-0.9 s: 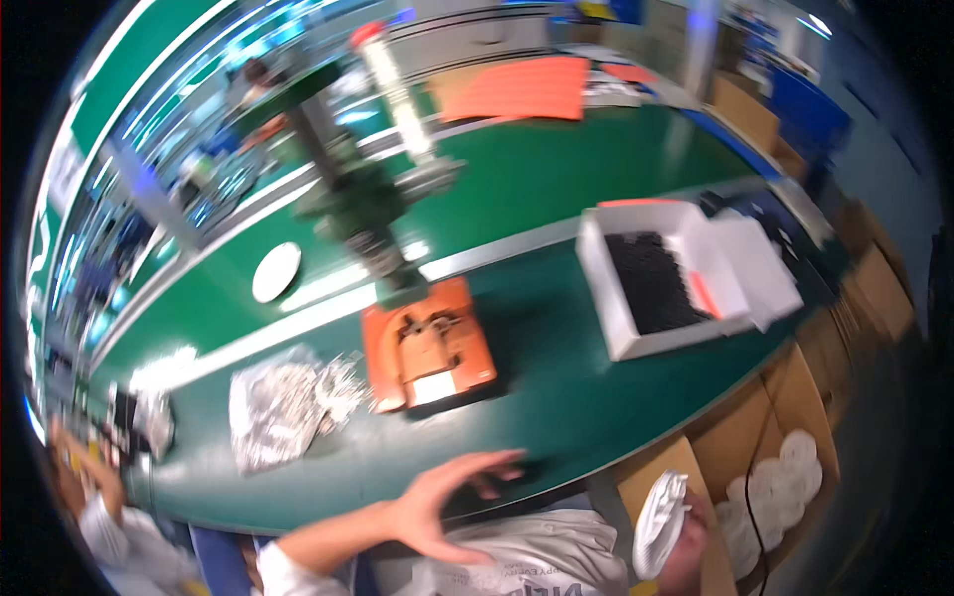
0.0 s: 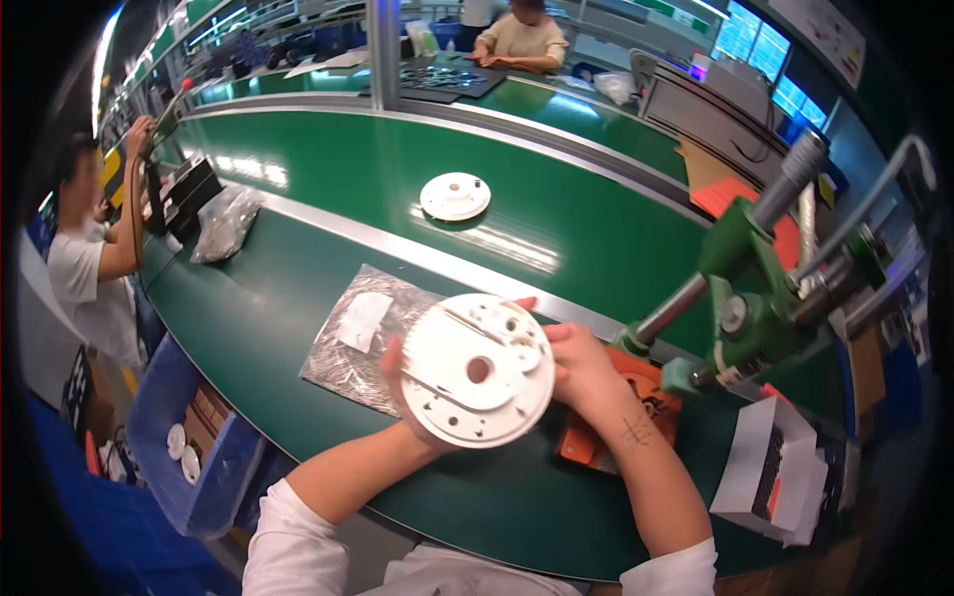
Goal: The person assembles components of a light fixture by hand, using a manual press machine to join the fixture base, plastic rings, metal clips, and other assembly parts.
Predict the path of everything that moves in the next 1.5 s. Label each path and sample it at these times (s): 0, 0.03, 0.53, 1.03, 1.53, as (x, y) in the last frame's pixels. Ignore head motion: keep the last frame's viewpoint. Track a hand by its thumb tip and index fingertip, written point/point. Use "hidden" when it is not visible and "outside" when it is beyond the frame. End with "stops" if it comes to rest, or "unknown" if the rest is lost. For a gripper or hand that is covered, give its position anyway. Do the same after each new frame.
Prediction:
round white plastic fixture base: (477, 371) (475, 370) (502, 408) (549, 458) (575, 424)
left hand: (366, 322)/(522, 298) (364, 325)/(525, 304) (403, 406)/(571, 368) (535, 517)/(603, 402) (546, 500)/(552, 334)
right hand: (525, 358)/(533, 358) (526, 356)/(534, 359) (564, 337)/(564, 321) (605, 451)/(615, 440) (613, 457)/(618, 446)

